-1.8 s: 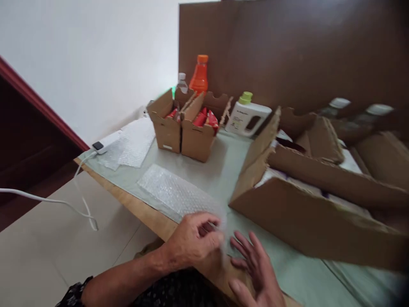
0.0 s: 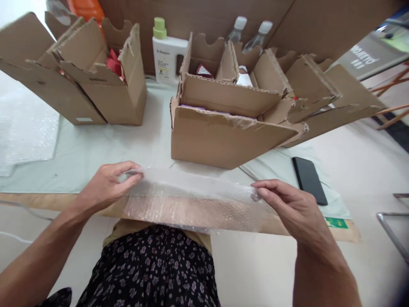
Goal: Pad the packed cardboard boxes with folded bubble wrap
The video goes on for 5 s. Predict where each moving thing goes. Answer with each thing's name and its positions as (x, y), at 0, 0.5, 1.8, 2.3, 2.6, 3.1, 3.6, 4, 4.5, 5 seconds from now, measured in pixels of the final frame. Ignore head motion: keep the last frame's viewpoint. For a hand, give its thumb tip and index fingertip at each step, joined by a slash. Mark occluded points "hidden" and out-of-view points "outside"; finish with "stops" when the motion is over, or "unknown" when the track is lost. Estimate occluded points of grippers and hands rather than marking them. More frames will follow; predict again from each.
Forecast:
long bubble wrap sheet: (195, 200) (187, 200) (191, 192) (195, 187) (196, 187) (169, 191) (158, 190) (150, 165) (154, 167) (155, 169)
left hand: (142, 174)/(143, 175) (140, 169)/(136, 152) (135, 196)/(138, 194) (140, 178)/(132, 169) (146, 179)/(140, 181) (132, 135)/(135, 128) (143, 241)/(154, 201) (137, 194)/(137, 171) (143, 201)/(142, 188) (140, 189)/(144, 182)
right hand: (259, 188)/(253, 190) (247, 188)/(244, 182) (251, 209)/(250, 202) (253, 194)/(258, 182) (242, 188)/(245, 189) (197, 228)/(202, 198) (178, 229)/(170, 220) (168, 197)/(170, 175) (170, 198)/(160, 195) (171, 197)/(162, 192)

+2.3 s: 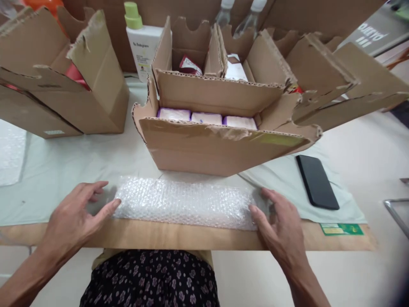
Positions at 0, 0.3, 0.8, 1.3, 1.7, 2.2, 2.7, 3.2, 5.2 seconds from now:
long bubble wrap sheet: (184, 203) (186, 201) (149, 215) (139, 212) (128, 184) (135, 184) (134, 187) (132, 194) hidden
left hand: (118, 198)/(110, 187) (127, 198)/(121, 199) (101, 151)/(105, 141) (114, 289)/(129, 233) (114, 219)/(110, 194) (122, 228)/(119, 213) (117, 213)/(121, 204) (117, 218)/(122, 207) (151, 152)/(139, 96)
right hand: (251, 205)/(257, 189) (238, 199)/(242, 198) (185, 257)/(192, 216) (160, 265)/(154, 248) (148, 223)/(151, 194) (155, 219)/(142, 217) (152, 222)/(141, 218) (147, 213)/(139, 205) unknown

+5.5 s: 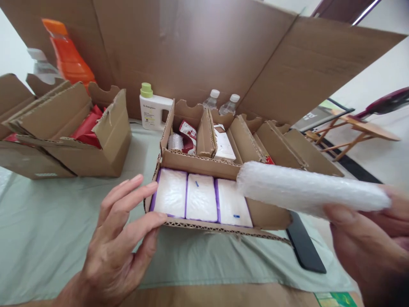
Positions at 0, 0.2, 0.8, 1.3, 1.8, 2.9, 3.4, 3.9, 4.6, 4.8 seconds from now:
long bubble wrap sheet: hidden (292, 189) outside (130, 304) (137, 283) (174, 305) (135, 282) (142, 273) outside (210, 238)
left hand: (149, 217)/(165, 219) (148, 214)/(165, 216) outside/(122, 296) outside/(50, 247) (109, 292)/(96, 256) outside/(123, 290) (109, 263)/(118, 229) (104, 257)/(101, 247) outside/(76, 260) (138, 216)/(161, 217)

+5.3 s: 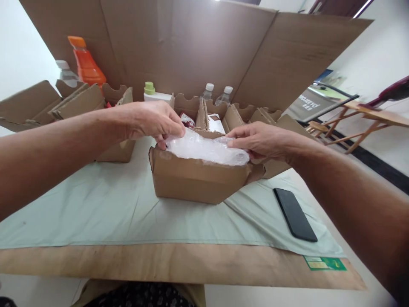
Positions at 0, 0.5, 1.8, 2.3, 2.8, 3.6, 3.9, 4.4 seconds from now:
cardboard box with purple tissue packs: (201, 169) (201, 169) (202, 166) (123, 180) (104, 169) (141, 134) (148, 123) (148, 123)
long bubble wrap sheet: (206, 149) (199, 149) (199, 153) (130, 170) (110, 165) (144, 126) (151, 116) (151, 116)
left hand: (180, 133)/(183, 140) (171, 135)/(176, 142) (171, 188)/(160, 158) (98, 224)/(85, 196) (107, 242)/(77, 218) (154, 189)/(139, 160) (145, 189)/(138, 164) (99, 214)/(96, 196)
right hand: (224, 148)/(223, 151) (222, 149)/(217, 150) (230, 187)/(234, 180) (176, 200)/(180, 183) (155, 154)/(155, 129) (158, 184)/(158, 168) (158, 184)/(155, 173) (102, 142)/(99, 118)

